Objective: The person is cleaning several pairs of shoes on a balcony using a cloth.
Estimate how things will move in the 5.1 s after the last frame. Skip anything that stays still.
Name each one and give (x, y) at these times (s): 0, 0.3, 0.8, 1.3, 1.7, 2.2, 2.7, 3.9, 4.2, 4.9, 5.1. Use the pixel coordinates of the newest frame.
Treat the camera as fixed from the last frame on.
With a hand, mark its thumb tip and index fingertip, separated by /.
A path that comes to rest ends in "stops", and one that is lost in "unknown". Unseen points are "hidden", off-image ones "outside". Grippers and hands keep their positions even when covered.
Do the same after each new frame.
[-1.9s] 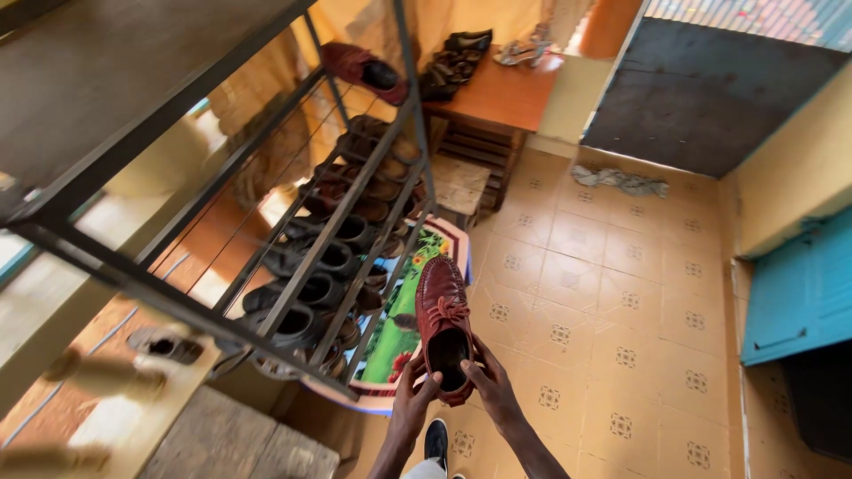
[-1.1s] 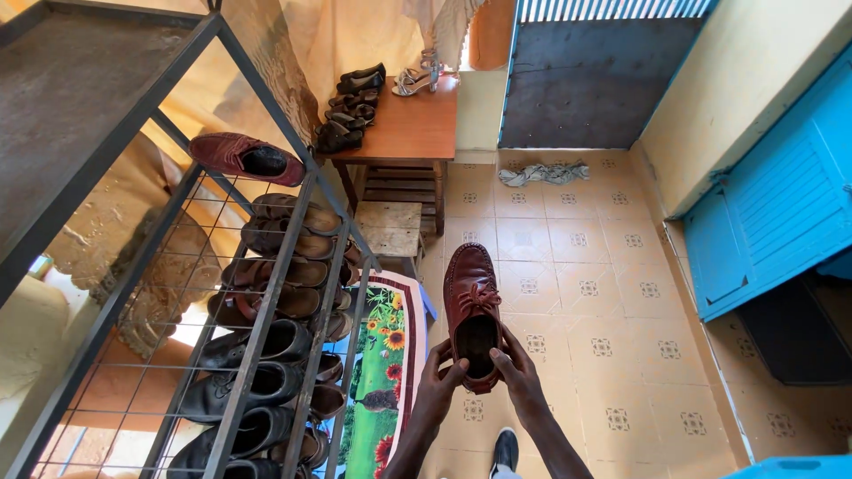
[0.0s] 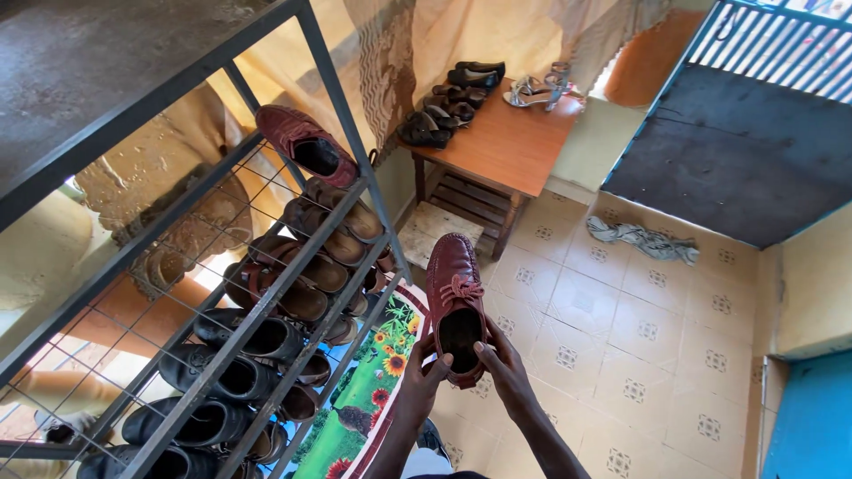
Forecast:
maroon lace-up shoe: (455, 307) (421, 282) (351, 240) (326, 205) (284, 181) (272, 171) (280, 170) (282, 167) (280, 163) (266, 159) (266, 159)
left hand: (447, 356)/(437, 336) (415, 327)/(409, 312) (362, 283)/(350, 274) (357, 245)/(338, 242) (317, 208)/(299, 213) (295, 190)/(284, 195) (297, 191)/(280, 210) (301, 182)/(279, 196) (308, 180)/(277, 195) (351, 267)/(332, 263) (351, 299)/(326, 297)
right hand: (481, 343)/(485, 314) (447, 314)/(449, 289) (385, 263)/(384, 242) (366, 212)/(353, 195) (339, 172)/(323, 152) (341, 167)/(330, 155) (343, 167)/(333, 151) (343, 163)/(332, 146) (344, 166)/(329, 145) (369, 233)/(349, 220) (366, 256)/(342, 244)

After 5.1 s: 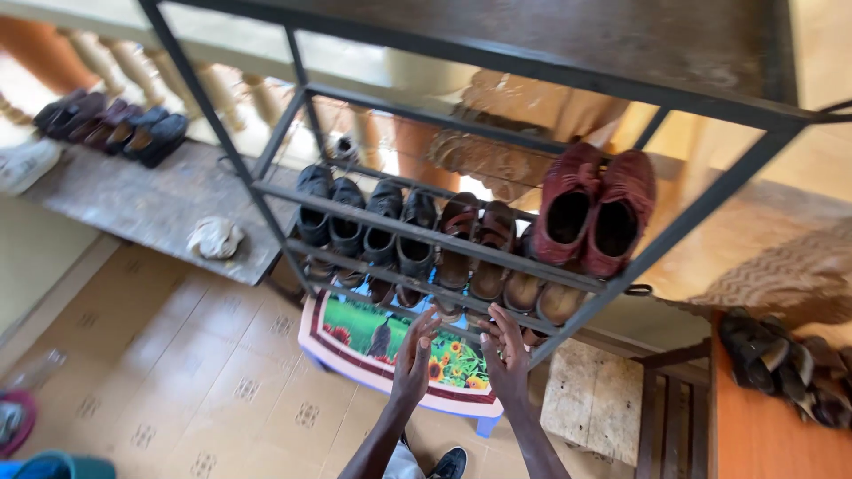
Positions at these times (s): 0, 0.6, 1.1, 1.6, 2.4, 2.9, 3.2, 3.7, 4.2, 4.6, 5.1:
left hand: (425, 339)/(430, 310) (296, 364)/(298, 331) (163, 381)/(172, 345) (90, 381)/(99, 352) (29, 335)/(27, 327) outside outside outside outside outside outside
right hand: (484, 340)/(491, 311) (367, 339)/(368, 309) (241, 339)/(241, 312) (176, 327)/(170, 303) (106, 289)/(88, 273) (31, 279)/(17, 264) outside outside outside outside outside

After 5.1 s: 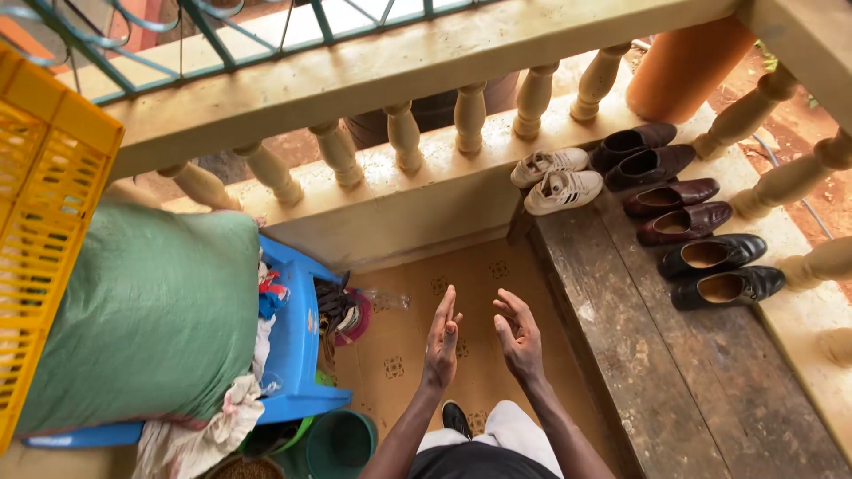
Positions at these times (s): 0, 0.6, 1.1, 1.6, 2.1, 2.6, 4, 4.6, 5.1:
white striped sneaker (right foot): (563, 193) (563, 193) (563, 193) (563, 193) (563, 193) (551, 199) (537, 270) (554, 341) (576, 412)
white striped sneaker (left foot): (549, 168) (549, 168) (549, 168) (549, 168) (549, 168) (535, 171) (526, 222) (555, 288) (581, 360)
left hand: (451, 325)/(449, 289) (483, 233)/(480, 213) (521, 168)/(516, 157) (528, 148)/(525, 141) (513, 150)/(512, 154) (517, 158)/(507, 151) (505, 211)/(505, 206) (526, 274)/(533, 267) (554, 350)/(559, 340)
right hand: (498, 319)/(502, 293) (514, 234)/(517, 212) (540, 180)/(542, 163) (540, 156)/(542, 142) (527, 164)/(534, 161) (531, 164)/(554, 179) (517, 243)/(530, 251) (531, 316)/(543, 324) (555, 400)/(570, 412)

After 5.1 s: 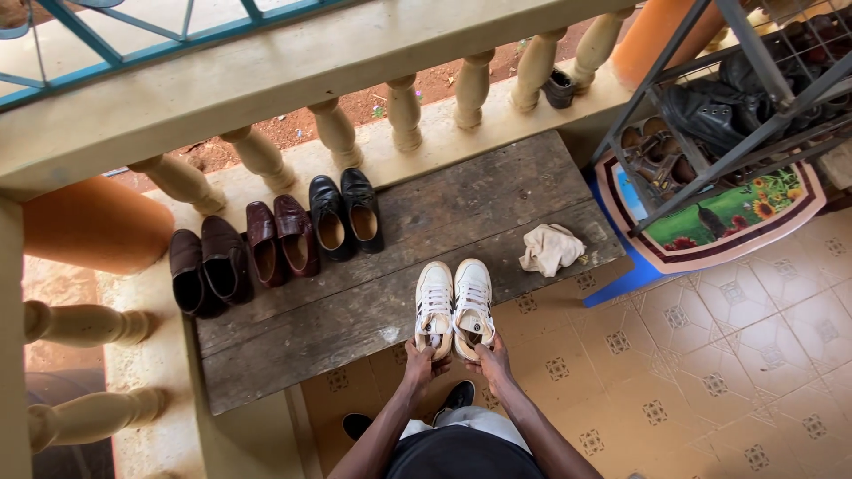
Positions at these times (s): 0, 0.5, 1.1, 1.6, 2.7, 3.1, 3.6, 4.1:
white striped sneaker (right foot): (473, 307) (500, 288) (502, 273) (509, 263) (492, 262) (489, 259) (506, 240) (468, 247)
white striped sneaker (left foot): (433, 309) (465, 285) (470, 267) (479, 261) (460, 263) stops
beige cleaning cloth: (551, 249) (551, 249) (551, 249) (551, 249) (541, 245) (548, 250) (513, 258) (535, 229)
left hand: (433, 346)/(420, 336) (463, 319)/(453, 310) (472, 294)/(464, 288) (492, 288)/(479, 282) (505, 267)/(511, 268) (506, 257)/(505, 256) (511, 269)/(516, 262) (488, 269)/(486, 259)
right hand: (477, 345)/(483, 328) (508, 320)/(517, 304) (512, 291)/(518, 277) (532, 277)/(532, 262) (558, 248)/(557, 239) (571, 236)/(570, 216) (544, 237)/(537, 232) (577, 190)/(581, 193)

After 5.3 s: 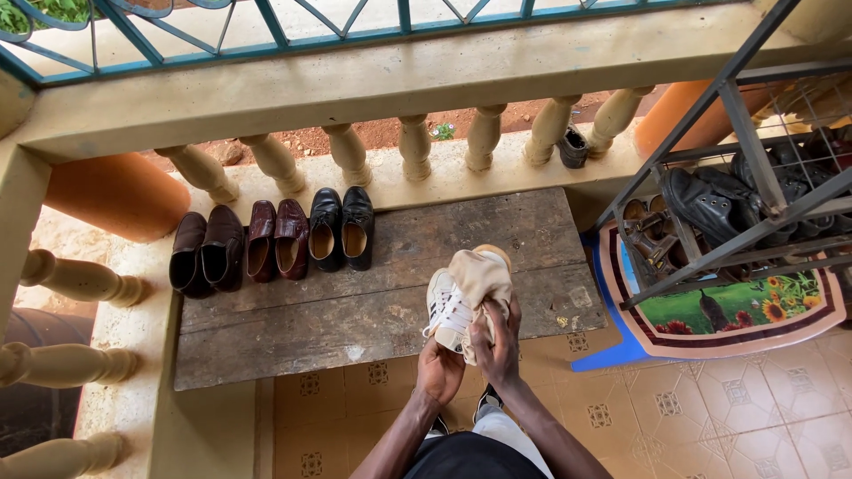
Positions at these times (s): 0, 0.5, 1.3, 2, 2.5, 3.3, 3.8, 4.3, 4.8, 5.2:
white striped sneaker (right foot): (469, 301) (461, 304) (485, 286) (474, 289) (480, 301) (478, 295) (464, 285) (479, 298) (484, 325) (472, 323)
beige cleaning cloth: (481, 281) (467, 293) (496, 279) (494, 268) (496, 247) (508, 281) (512, 327) (524, 270) (528, 275) (517, 281)
left hand: (442, 334)/(454, 320) (442, 320)/(461, 308) (464, 316)/(481, 298) (473, 306)/(495, 289) (482, 313)/(503, 302) (473, 307)/(500, 293) (454, 303)/(483, 289) (480, 314)/(501, 302) (508, 337)/(505, 315) (502, 335)/(504, 315)
right hand: (478, 322)/(486, 300) (480, 309)/(481, 298) (505, 308)/(502, 295) (493, 323)/(505, 283) (492, 275)/(505, 245) (497, 280)/(511, 247) (499, 349)/(514, 314) (508, 293)/(554, 256) (517, 288)/(541, 257) (499, 301)/(523, 259)

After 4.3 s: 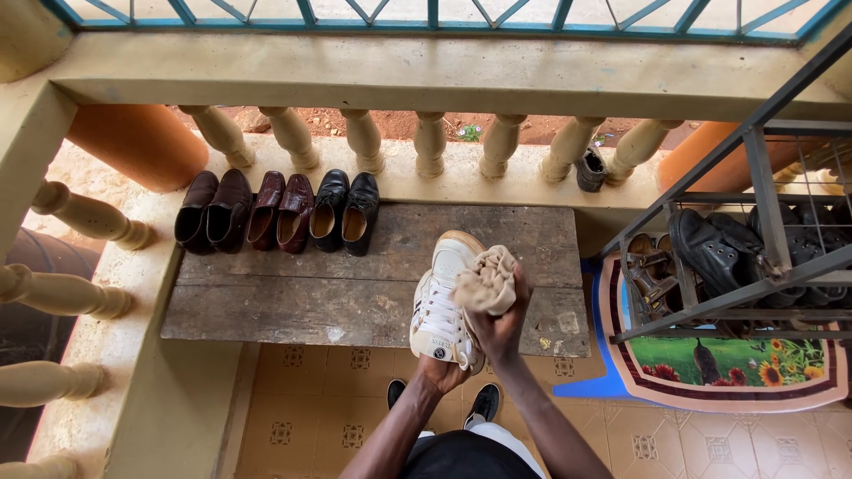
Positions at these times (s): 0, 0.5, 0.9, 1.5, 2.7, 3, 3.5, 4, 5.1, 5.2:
white striped sneaker (right foot): (447, 301) (449, 328) (441, 324) (450, 317) (451, 316) (449, 325) (448, 326) (450, 326) stops
beige cleaning cloth: (487, 281) (492, 286) (481, 290) (449, 328) (468, 330) (474, 318) (467, 327) (468, 319) (483, 305) (483, 308)
left hand: (446, 317)/(469, 308) (470, 344)/(471, 322) (468, 341)/(473, 321) (478, 346)/(480, 320) (478, 352)/(480, 325) (476, 350)/(480, 324) (472, 362)/(479, 339) (464, 356)/(481, 337) (463, 338)/(486, 325) (462, 346)/(480, 329)
right hand: (467, 300)/(518, 271) (479, 297)/(506, 271) (459, 307)/(488, 269) (428, 347)/(438, 315) (455, 332)/(456, 315) (468, 333)/(468, 313) (458, 340)/(462, 322) (451, 348)/(453, 325) (473, 334)/(487, 299) (468, 342)/(482, 300)

